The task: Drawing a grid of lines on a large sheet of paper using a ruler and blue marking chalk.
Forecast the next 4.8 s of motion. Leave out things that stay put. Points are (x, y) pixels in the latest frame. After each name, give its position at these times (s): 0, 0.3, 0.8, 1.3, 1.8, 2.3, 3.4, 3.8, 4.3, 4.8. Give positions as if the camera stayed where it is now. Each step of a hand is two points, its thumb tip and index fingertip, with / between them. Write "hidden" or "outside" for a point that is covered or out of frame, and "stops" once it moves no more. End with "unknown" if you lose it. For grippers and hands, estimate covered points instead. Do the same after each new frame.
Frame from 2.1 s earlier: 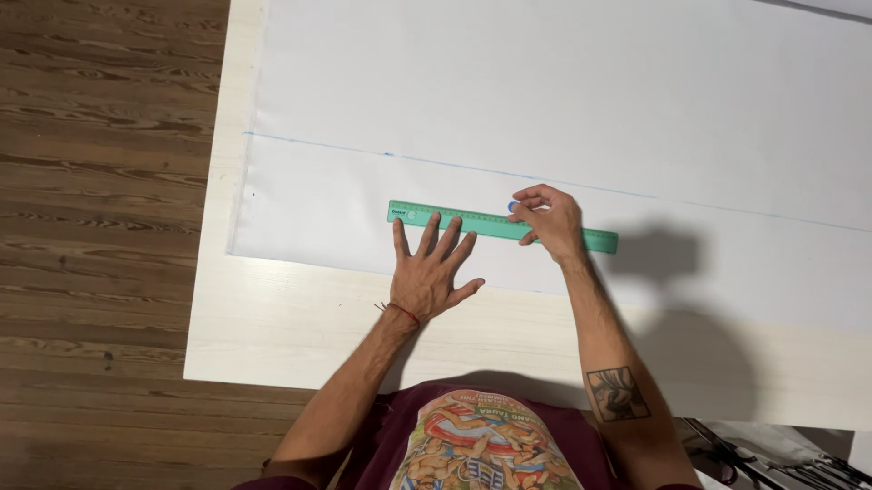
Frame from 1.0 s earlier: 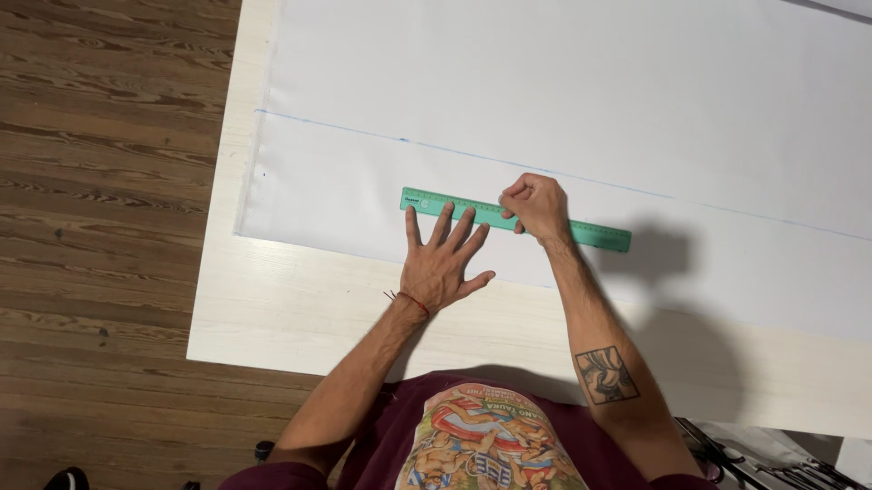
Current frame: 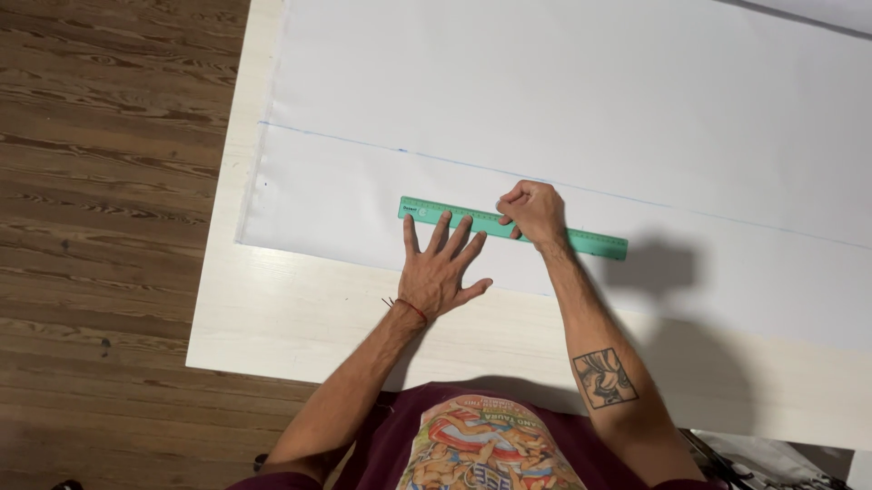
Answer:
green plastic ruler: (507, 227) (515, 230) (514, 226) (511, 234) (509, 232) (509, 232) (513, 233) (510, 267) (473, 258) (439, 276)
blue marking chalk: (521, 183) (525, 175) (513, 167) hidden hidden hidden (562, 269) (553, 301) (534, 292) (514, 282)
left hand: (492, 280)/(485, 235) (492, 281)/(485, 236) (490, 290)/(484, 233) (484, 295)/(480, 244) (482, 294)/(480, 244) (480, 294)/(478, 245) (483, 300)/(482, 242) (487, 328)/(476, 274) (477, 291)/(456, 255) (453, 283)/(427, 245)
right hand: (499, 206)/(500, 203) (528, 174)/(530, 168) (516, 169)/(522, 161) (416, 194)/(418, 190) (416, 194)/(418, 191) (414, 190)/(416, 187) (560, 270)/(560, 267) (551, 310)/(549, 301) (512, 339)/(509, 328) (516, 287)/(512, 279)

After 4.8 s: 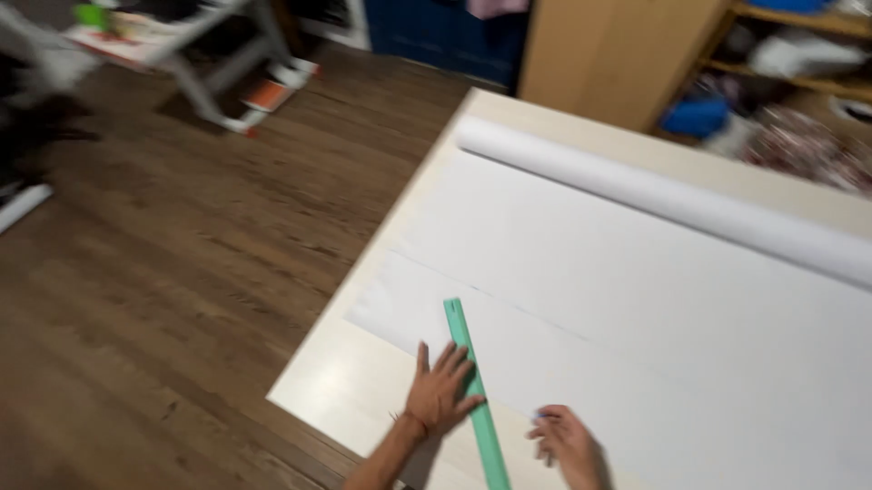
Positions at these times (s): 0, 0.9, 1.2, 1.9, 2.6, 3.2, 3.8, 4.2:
green plastic ruler: (476, 391) (437, 372) (442, 381) (462, 349) (460, 338) (408, 351) (407, 352) (410, 339)
blue marking chalk: (540, 415) (485, 360) (482, 363) (474, 371) (390, 293) (422, 343) (415, 381) hidden
left hand: (485, 398)/(472, 362) (455, 421)/(444, 386) (464, 439)/(452, 395) (416, 350)/(412, 312) (398, 338)/(397, 309) (410, 340)/(417, 299) (411, 338)/(431, 303) (409, 339)/(422, 295)
right hand: (540, 419)/(538, 413) (470, 357)/(464, 351) unknown

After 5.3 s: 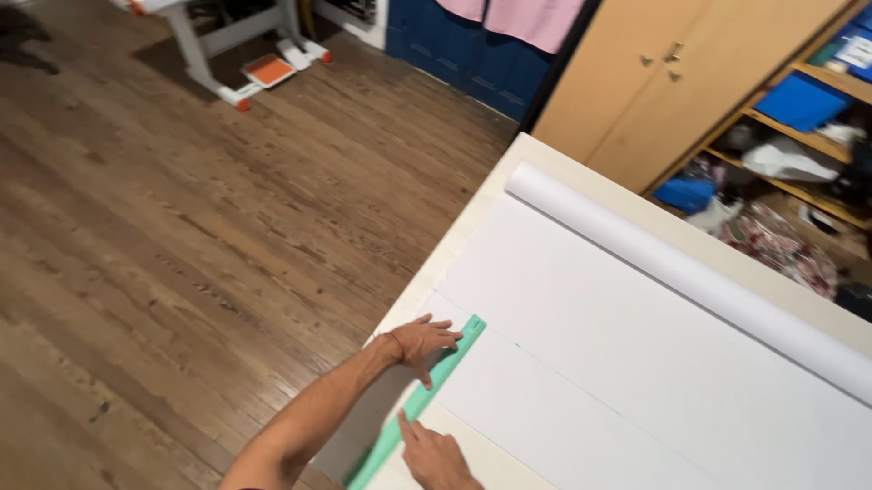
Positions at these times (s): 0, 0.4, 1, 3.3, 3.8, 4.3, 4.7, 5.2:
green plastic ruler: (417, 402) (404, 393) (408, 391) (451, 391) (473, 411) (492, 409) (494, 383) (511, 384)
blue marking chalk: hidden hidden hidden hidden hidden outside (550, 469) (511, 417)
left hand: (426, 392)/(457, 349) (415, 384)/(457, 346) (418, 381)/(458, 344) (495, 466)/(469, 429) (467, 432)/(475, 407) (468, 397)/(456, 349) (464, 379)/(450, 338) (475, 401)/(479, 366)
right hand: (408, 446)/(401, 408) (383, 426)/(382, 394) (390, 424)/(386, 395) unknown

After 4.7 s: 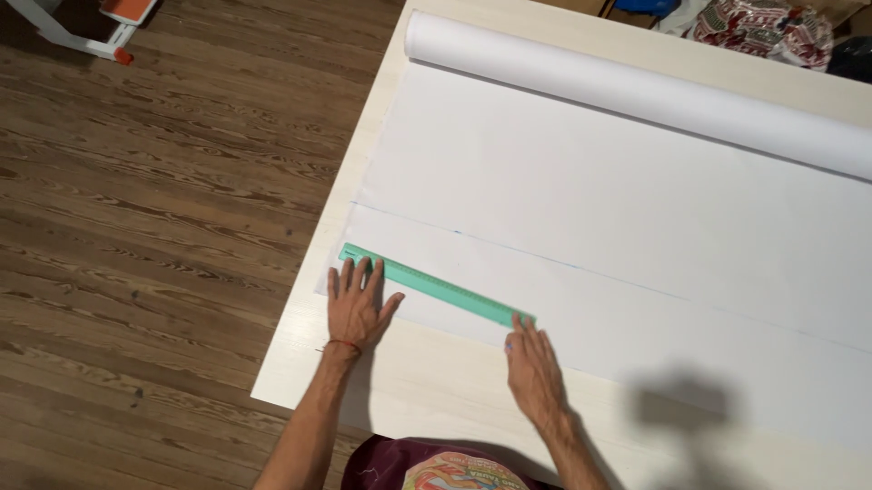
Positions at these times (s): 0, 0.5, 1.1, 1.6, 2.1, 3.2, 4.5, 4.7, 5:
green plastic ruler: (436, 287) (452, 284) (472, 279) (473, 278) (466, 275) (464, 279) (455, 285) (476, 313) (539, 351)
blue marking chalk: (510, 347) (458, 315) (475, 305) (475, 303) (474, 261) hidden (523, 292) (547, 349) (598, 395)
left hand: (402, 295)/(379, 259) (420, 311)/(417, 276) (425, 308)/(424, 273) (424, 308)/(425, 274) (423, 307)/(423, 274) (423, 310)/(423, 276) (421, 316)/(422, 285) (423, 338)/(422, 306) (487, 384)/(487, 344)
right hand: (511, 347)/(509, 345) (455, 312)/(459, 309) (471, 300)/(475, 300) (472, 300)/(475, 301) (471, 261)/(475, 256) (394, 245)/(397, 242) (524, 289)/(528, 288) (542, 346)/(541, 338) (598, 399)/(594, 390)

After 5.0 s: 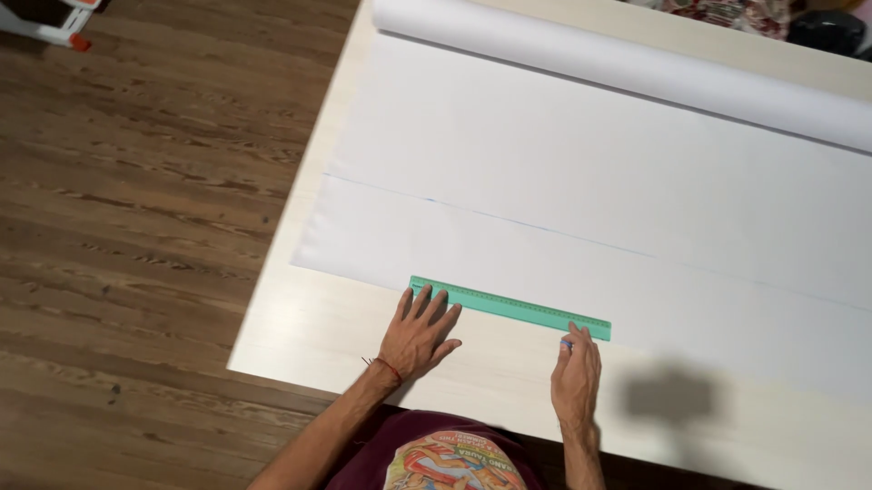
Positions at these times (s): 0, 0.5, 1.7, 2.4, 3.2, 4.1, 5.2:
green plastic ruler: (510, 308) (668, 369) outside outside stops
blue marking chalk: (567, 344) outside outside outside outside outside outside
left hand: (461, 342)/(459, 305) (610, 403)/(609, 362) outside outside outside outside outside
right hand: (567, 349)/(564, 341) outside outside outside outside outside outside

